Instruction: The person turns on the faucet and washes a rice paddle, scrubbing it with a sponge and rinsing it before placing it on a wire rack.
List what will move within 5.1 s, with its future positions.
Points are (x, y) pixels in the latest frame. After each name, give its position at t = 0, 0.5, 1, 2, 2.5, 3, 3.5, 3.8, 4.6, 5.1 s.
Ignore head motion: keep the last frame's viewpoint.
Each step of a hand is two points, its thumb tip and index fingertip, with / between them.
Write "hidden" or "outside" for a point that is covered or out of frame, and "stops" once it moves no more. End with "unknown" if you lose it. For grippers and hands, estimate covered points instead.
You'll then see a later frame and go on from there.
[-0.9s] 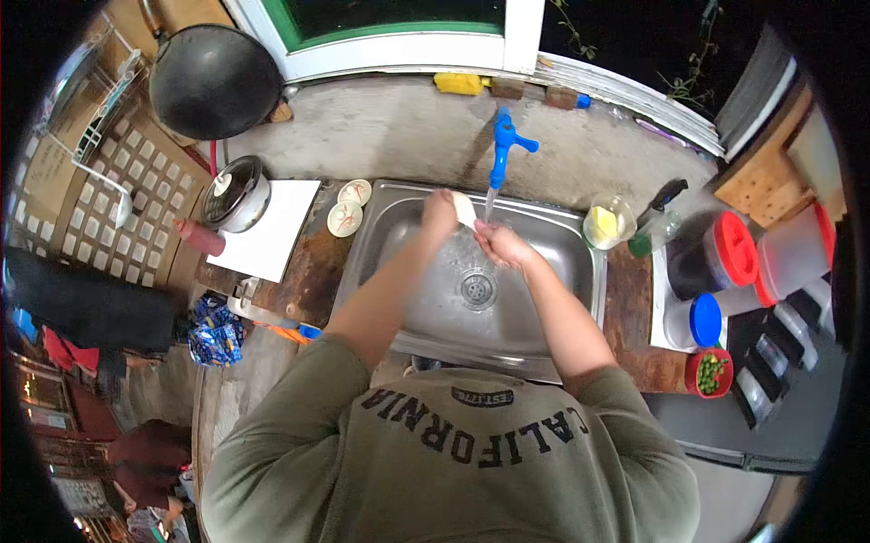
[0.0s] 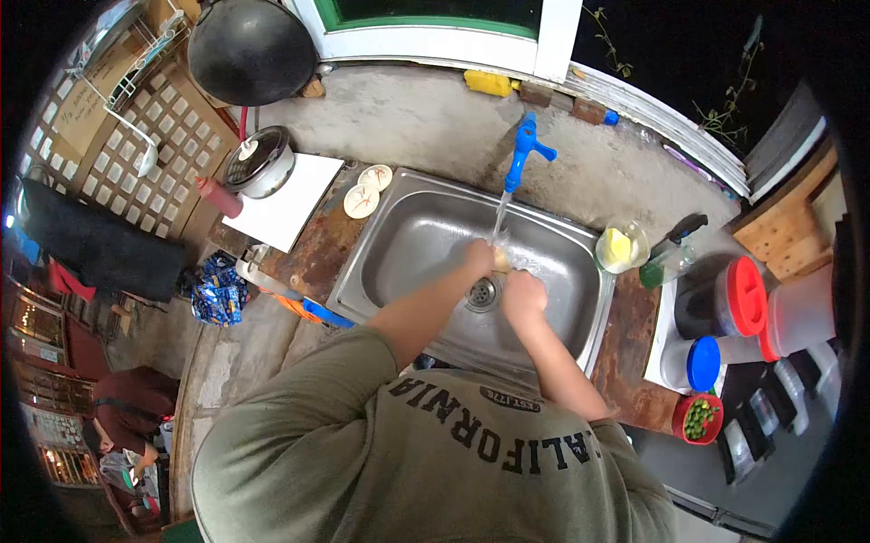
cream plastic rice paddle: (500, 261) (503, 263) (510, 264) (512, 258) (510, 258) (506, 256) (491, 258) (495, 258) (502, 246) (486, 218)
left hand: (496, 261)/(492, 256) (502, 253)/(489, 250) (497, 239)/(505, 244) (495, 233)/(501, 240) (499, 239)/(497, 247) (499, 244)/(500, 237) (488, 249)/(486, 239) (490, 251)/(490, 243) (502, 226)/(500, 224) (480, 185)/(491, 189)
right hand: (515, 285)/(515, 286) (522, 288)/(522, 290) (523, 287)/(512, 285) (529, 284)/(517, 285) (527, 283)/(517, 284) (520, 274)/(511, 278) (499, 265)/(496, 269) (505, 266)/(501, 270) (512, 264)/(504, 269) (502, 194)/(477, 212)

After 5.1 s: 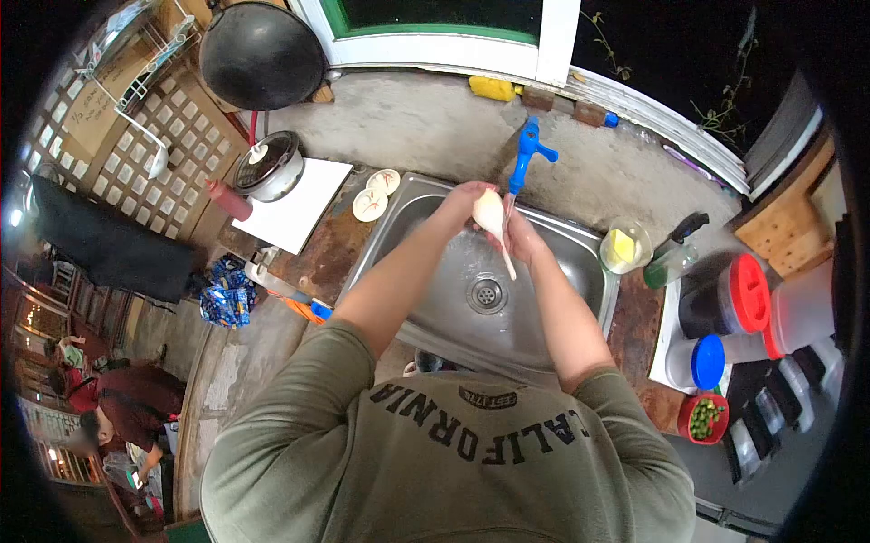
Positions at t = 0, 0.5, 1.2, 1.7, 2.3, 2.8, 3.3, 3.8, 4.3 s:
cream plastic rice paddle: (492, 220) (500, 213) (510, 227) (506, 266) (438, 261) (528, 234) (502, 268) (184, 128) (154, 51)
left hand: (486, 187)/(497, 191) (488, 151)/(497, 148) (471, 148)/(495, 145) (489, 259)/(488, 254) (426, 226)/(421, 244) (480, 280)/(487, 272) (428, 294)/(429, 266) (215, 293)/(215, 287) (177, 322)/(175, 318)
right hand: (507, 196)/(483, 213) (490, 218)/(508, 216) (508, 241)/(511, 244) (517, 279)/(516, 278) (536, 291)/(536, 294) (563, 287)/(556, 274) (532, 299)/(530, 291) (221, 134)/(218, 121) (155, 41)/(153, 39)

